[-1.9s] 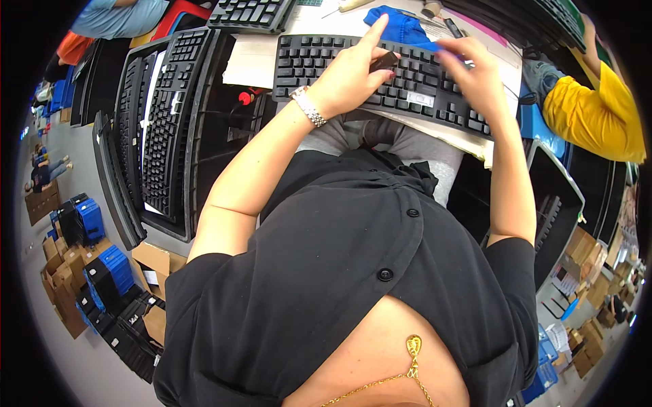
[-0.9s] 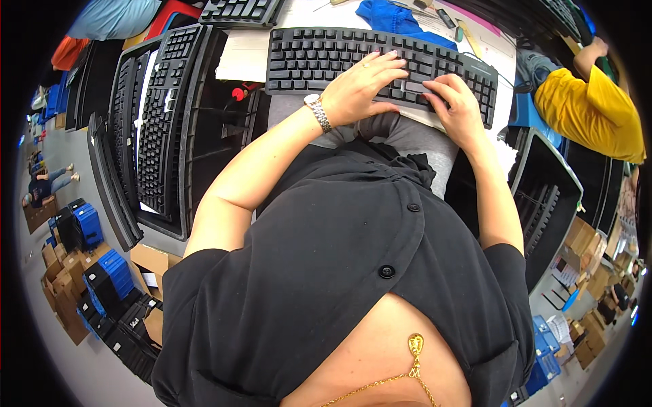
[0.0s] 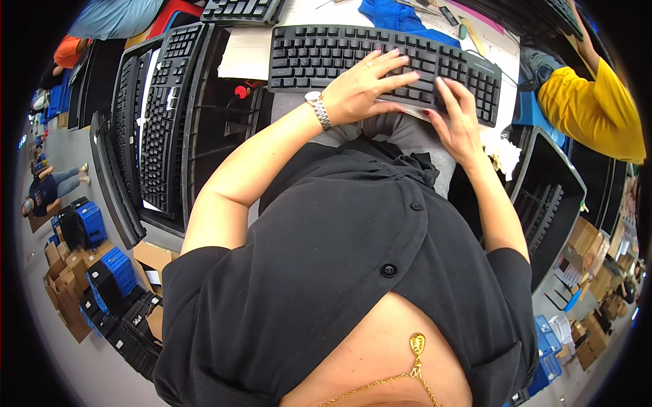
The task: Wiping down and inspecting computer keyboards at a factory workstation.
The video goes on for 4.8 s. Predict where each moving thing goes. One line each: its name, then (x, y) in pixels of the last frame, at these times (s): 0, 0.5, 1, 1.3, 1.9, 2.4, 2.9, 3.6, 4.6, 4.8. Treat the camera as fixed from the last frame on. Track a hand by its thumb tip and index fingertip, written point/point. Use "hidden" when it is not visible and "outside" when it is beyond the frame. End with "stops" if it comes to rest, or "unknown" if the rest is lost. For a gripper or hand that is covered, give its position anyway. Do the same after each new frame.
black keyboard: (390, 65) (390, 65) (390, 65) (390, 65) (378, 62) (372, 54) (375, 56) (382, 50) (399, 46) (400, 53)
left hand: (399, 105)/(414, 81) (307, 100)/(296, 93) (279, 104)/(252, 74) (293, 99)/(257, 64) (296, 88)/(257, 53) (290, 78)/(228, 48) (300, 67)/(250, 35) (269, 52)/(276, 37) (248, 60)/(234, 35) (291, 77)/(255, 34)
right hand: (426, 110)/(427, 89) (409, 110)/(419, 83) (403, 114)/(417, 87) (414, 114)/(428, 88) (507, 90)/(516, 94) (536, 82)/(534, 80) (538, 81)/(526, 68) (537, 73)/(532, 62) (530, 71)/(524, 60) (530, 80)/(527, 67)

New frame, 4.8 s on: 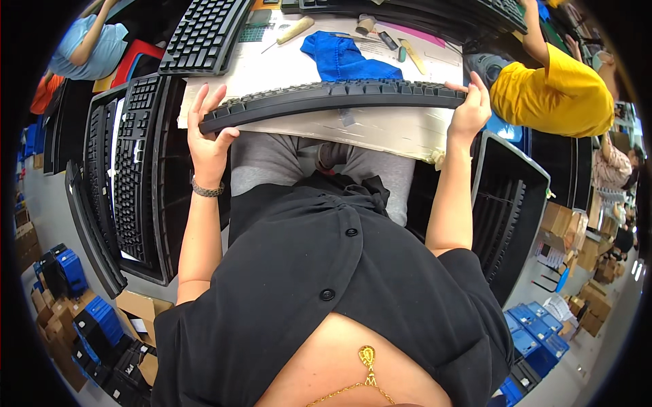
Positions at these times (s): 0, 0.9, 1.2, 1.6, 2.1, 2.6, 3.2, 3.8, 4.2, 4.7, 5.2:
black keyboard: (334, 96) (342, 81) (349, 78) (358, 80) (366, 86) (366, 88) (364, 73) (369, 67) (359, 100) (349, 123) (350, 121)
blue cloth: (344, 59) (344, 59) (344, 59) (344, 59) (344, 59) (344, 59) (344, 59) (344, 59) (344, 59) (344, 59) (343, 4)
left hand: (243, 127)/(208, 86) (248, 91)/(209, 59) (245, 69)/(232, 56) (225, 63)/(246, 59) (235, 55)/(264, 67) (234, 55)/(263, 64) (222, 46)/(252, 44) (229, 33)/(256, 27) (226, 86)/(252, 88) (236, 122)/(258, 129) (237, 114)/(261, 124)
right hand: (474, 89)/(470, 77) (490, 62)/(481, 54) (481, 68)/(463, 61) (490, 72)/(467, 72) (486, 76)/(475, 83) (482, 76)/(475, 82) (493, 82)/(481, 79) (495, 92)/(483, 82) (471, 89)/(460, 87) (412, 50)/(421, 49) outside

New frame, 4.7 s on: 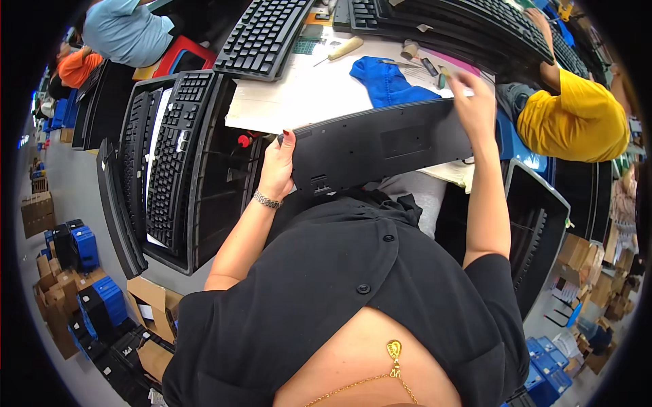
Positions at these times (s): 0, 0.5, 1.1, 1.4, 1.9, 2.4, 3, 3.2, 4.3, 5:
black keyboard: (391, 142) (392, 141) (395, 118) (394, 120) (397, 116) (395, 118) (396, 119) (397, 117) (398, 117) (392, 116)
blue cloth: (387, 83) (400, 33) (492, 152) (452, 142) (464, 140) (442, 139) (422, 114) (468, 104) (418, 96) (442, 116)
left hand: (286, 129)/(305, 138) (288, 122)/(308, 135) (298, 87)/(306, 100) (307, 91)/(306, 105) (315, 95)/(309, 104) (316, 95)/(309, 105) (319, 96)/(312, 104) (319, 98)/(312, 105) (309, 88)/(313, 105) (293, 83)/(314, 106)
right hand: (451, 79)/(459, 78) (422, 27)/(419, 11) (501, 146)/(507, 133) (449, 155)/(456, 137) (457, 155)/(461, 138) (462, 151)/(467, 138) (457, 119)/(458, 114) (468, 103)/(468, 102) (422, 105)/(423, 101) (447, 124)/(448, 119)

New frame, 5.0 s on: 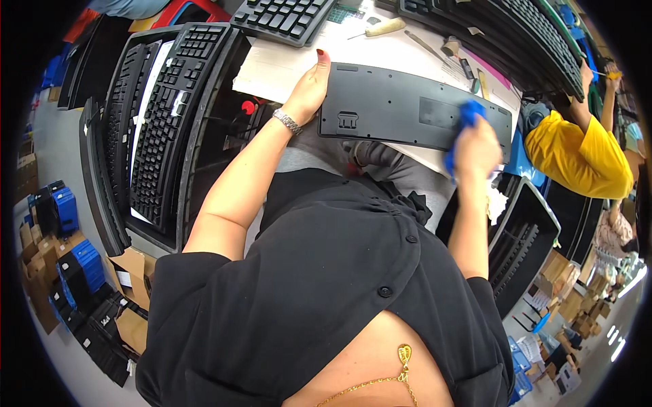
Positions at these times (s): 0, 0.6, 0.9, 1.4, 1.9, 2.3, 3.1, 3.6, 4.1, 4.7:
blue cloth: (469, 120) (423, 94) (340, 85) (524, 147) (377, 32) stops
left hand: (323, 52)/(338, 82) (301, 48)/(342, 82) (298, 43)/(350, 74) (305, 49)/(339, 74) (307, 48)/(331, 70) (331, 57)/(344, 86) (333, 54)/(349, 79) (333, 48)/(350, 73) (335, 54)/(351, 79) (330, 56)/(346, 80)
right hand: (473, 130)/(474, 124) (415, 99)/(416, 93) (359, 92)/(358, 81) (540, 139)/(542, 134) (473, 57)/(479, 36) (517, 136)/(517, 134) (517, 138)/(514, 132) (518, 137)/(513, 132) stops

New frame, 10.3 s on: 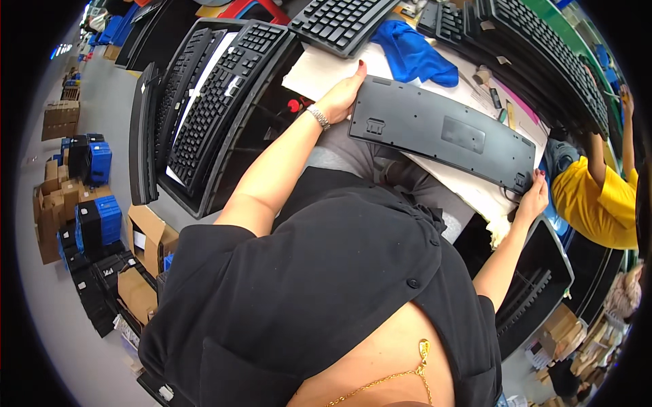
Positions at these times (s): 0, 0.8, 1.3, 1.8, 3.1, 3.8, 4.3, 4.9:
black keyboard: (449, 132) (449, 129) (462, 130) (469, 119) (466, 111) (469, 124) (459, 115) (463, 121)
left hand: (363, 67)/(374, 96) (361, 65)/(373, 78) (361, 78)/(370, 88) (372, 89)/(385, 106) (373, 97)/(374, 84) (370, 62)/(379, 79) (357, 65)/(361, 74) (364, 77)/(369, 87)
right hand: (542, 175)/(535, 172) (541, 173)/(535, 170) (564, 173)/(551, 167) (567, 152)/(555, 139) (537, 156)/(540, 145) (555, 162)/(549, 163) (552, 152)/(549, 157) (549, 156)/(543, 163)

